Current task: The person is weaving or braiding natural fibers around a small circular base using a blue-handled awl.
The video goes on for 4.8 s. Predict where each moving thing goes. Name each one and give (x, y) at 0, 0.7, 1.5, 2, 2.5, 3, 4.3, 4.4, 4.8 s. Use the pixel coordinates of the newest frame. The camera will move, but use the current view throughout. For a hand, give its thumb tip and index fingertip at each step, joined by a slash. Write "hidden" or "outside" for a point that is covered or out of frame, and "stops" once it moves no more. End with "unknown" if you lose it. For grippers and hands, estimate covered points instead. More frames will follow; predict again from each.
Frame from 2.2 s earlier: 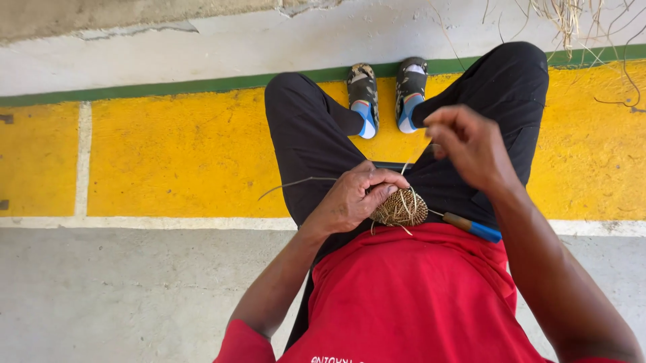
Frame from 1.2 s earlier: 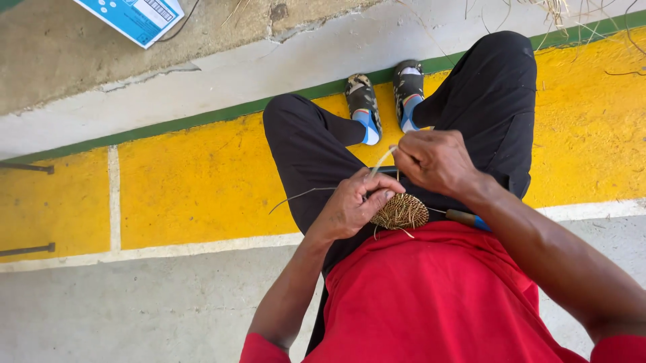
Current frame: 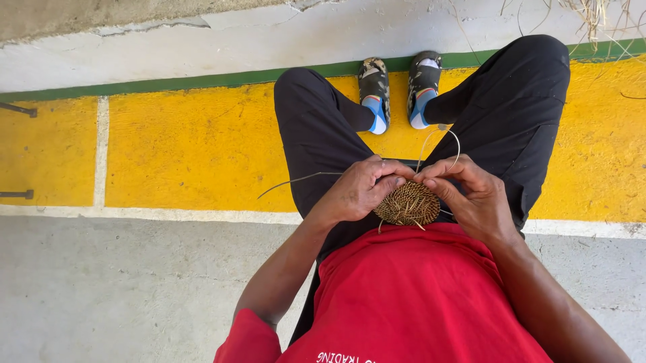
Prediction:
small round woven fiber base: (408, 203) (404, 203) (383, 203) (397, 207) (402, 217) (398, 218) (397, 206) stops
pale weaving fiber strand: (444, 130) (439, 164) (421, 249) (421, 239) (441, 192) (432, 204) (429, 149) (422, 134) (432, 146)
left hand: (403, 181)/(413, 176) (402, 182)/(412, 172) (386, 227)/(357, 223) (385, 208)/(387, 198) (401, 201)/(402, 194) (395, 205)/(394, 202) (390, 187)/(400, 183) stops
right hand: (429, 183)/(428, 178) (418, 196)/(416, 184) (404, 220)/(407, 208) (415, 203)/(407, 195) (429, 146)/(427, 145) (417, 172)/(416, 171) (455, 195)/(443, 172) (428, 197)/(428, 183) (414, 193)/(412, 185)

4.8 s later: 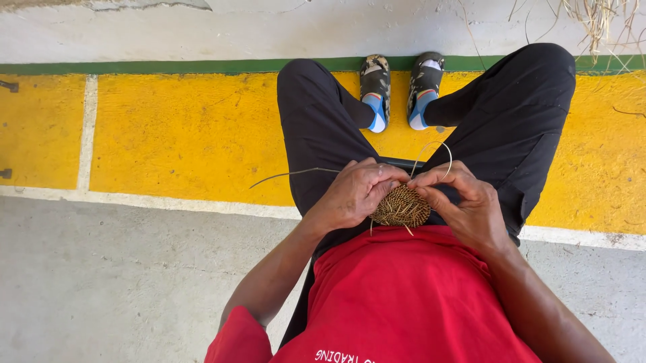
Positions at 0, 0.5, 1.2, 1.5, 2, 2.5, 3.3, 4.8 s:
small round woven fiber base: (401, 206) (398, 205) (406, 216) (404, 216) (409, 213) (408, 204) (396, 181) (433, 114)
pale weaving fiber strand: (442, 144) (440, 160) (445, 244) (427, 238) (424, 218) (407, 161) (392, 124) (537, 91)
left hand: (397, 184)/(407, 178) (397, 184)/(407, 177) (398, 212)/(419, 199) (402, 209)/(396, 203) (403, 199)/(402, 195) (402, 186)/(401, 183) (389, 152)/(388, 152) (381, 114)/(376, 93)
right hand: (420, 191)/(419, 182) (411, 196)/(412, 186) (420, 196)/(411, 186) (412, 199)/(409, 192) (415, 192)/(410, 199) (416, 145)/(407, 146) (425, 122)/(421, 138) (450, 138)/(454, 126)

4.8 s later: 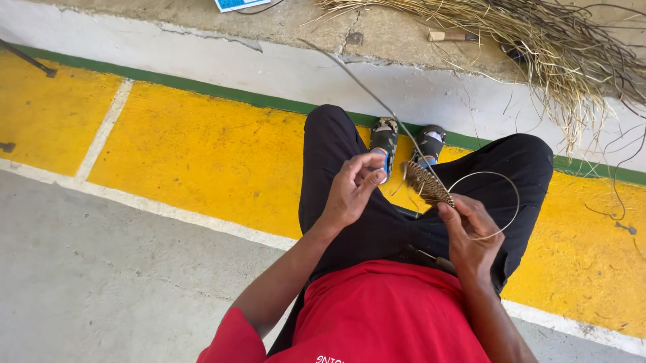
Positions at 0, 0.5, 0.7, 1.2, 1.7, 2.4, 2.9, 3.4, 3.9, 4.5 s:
small round woven fiber base: (428, 185) (412, 184) (410, 186) (407, 200) (404, 195) (405, 196) (405, 197) (386, 187) (396, 197) (401, 201)
pale weaving fiber strand: (510, 182) (407, 228) (378, 248) (387, 275) (380, 267) (378, 270) (373, 264) (364, 259) (357, 262) (362, 263)
left hand: (387, 176)/(384, 159) (407, 191)/(411, 174) (410, 200)/(413, 187) (419, 220)/(423, 209) (415, 217)/(420, 206) (417, 222)/(422, 211) (413, 220)/(418, 209) (401, 215)/(409, 204) (403, 219)/(409, 210) (407, 217)/(409, 207)
right hand: (441, 207)/(444, 197) (410, 222)/(415, 205) (444, 203)/(441, 193) (462, 192)/(449, 185) (448, 201)/(440, 188) (473, 192)/(465, 183) (489, 186)/(479, 179) (504, 180)/(498, 170) (531, 176)/(522, 164) (530, 173)/(514, 160)

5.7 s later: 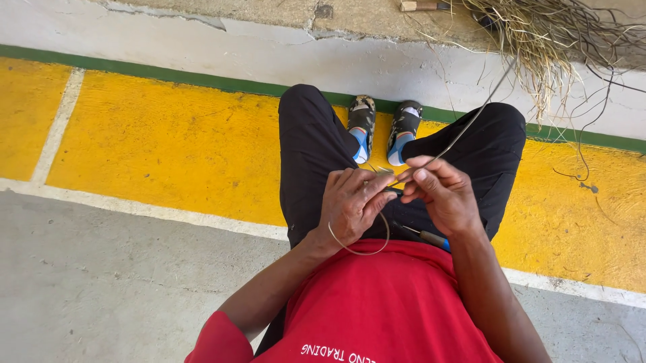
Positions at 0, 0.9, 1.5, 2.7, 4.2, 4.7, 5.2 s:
small round woven fiber base: (378, 179) (396, 201) (389, 180) (390, 181) (387, 228) (386, 232) (380, 230)
pale weaving fiber strand: (363, 253) (395, 239) (392, 246) (380, 242) (446, 199) (419, 207) (425, 193)
left hand: (391, 198)/(388, 179) (387, 215)/(386, 200) (377, 203)/(382, 181) (374, 200)/(379, 179) (385, 221)/(389, 211) (382, 214)/(385, 214) (379, 209)/(390, 205)
right hand: (421, 174)/(412, 163) (436, 178)/(426, 167) (428, 175)/(417, 171) (432, 171)/(422, 160) (395, 238)/(394, 226) (397, 207)/(394, 213) (435, 207)/(429, 194)

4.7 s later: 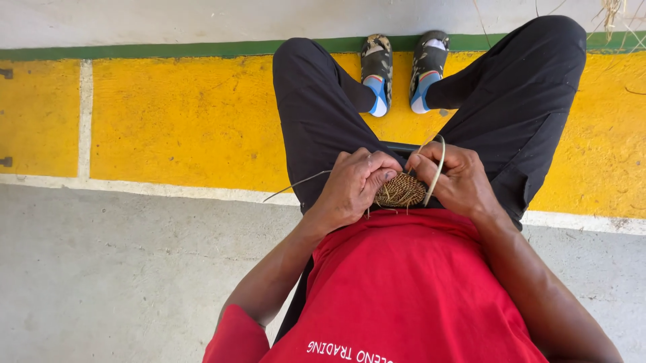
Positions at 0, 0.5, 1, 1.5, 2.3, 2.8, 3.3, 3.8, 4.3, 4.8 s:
pale weaving fiber strand: (441, 156) (439, 146) (447, 126) (441, 142) (437, 211) (446, 144) (450, 116) (438, 136) (439, 144) (439, 179)
left hand: (394, 171)/(398, 170) (392, 166)/(405, 159) (392, 170)/(407, 163) (390, 173)/(405, 164) (398, 181)/(399, 178) (400, 178)/(402, 174) (401, 180)/(401, 178) (400, 168)/(406, 163) (400, 165)/(409, 162) (404, 174)/(408, 175)
right hand: (414, 160)/(412, 165) (452, 161)/(445, 146) (440, 175)/(452, 148) (418, 185)/(419, 180) (415, 174)/(412, 174) (417, 163)/(413, 169) (449, 120)/(446, 137) (430, 179)/(434, 168) (412, 178)/(415, 171) (412, 164)/(423, 162)

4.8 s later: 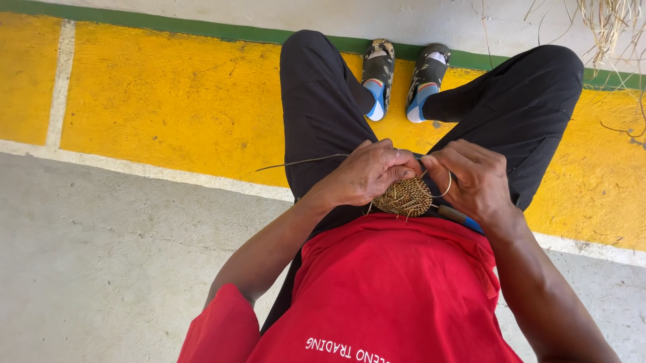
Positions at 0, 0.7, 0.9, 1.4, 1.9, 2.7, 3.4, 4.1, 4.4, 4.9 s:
small round woven fiber base: (404, 197) (407, 198) (406, 197) (407, 196) (408, 195) (405, 194) (404, 196) (396, 207) (405, 214) (414, 200)
pale weaving fiber strand: (448, 182) (431, 213) (422, 212) (429, 185) (432, 140) (442, 149) (446, 181) (414, 257) (416, 256) (420, 172)
left hand: (412, 174)/(415, 175) (414, 179)/(423, 179) (415, 183)/(424, 181) (418, 174)/(426, 174) (418, 178)/(425, 178) (412, 169)/(418, 169) (405, 180)/(422, 171) (391, 229)/(387, 213) (394, 228)/(402, 212) (408, 193)/(408, 185)
right hand: (423, 164)/(434, 163) (436, 174)/(430, 173) (426, 180)/(416, 175) (432, 163)/(427, 158) (440, 108)/(457, 124) (440, 192)/(441, 174) (421, 193)/(424, 183) (421, 234)/(419, 221) (418, 218)/(412, 209) (429, 169)/(422, 160)

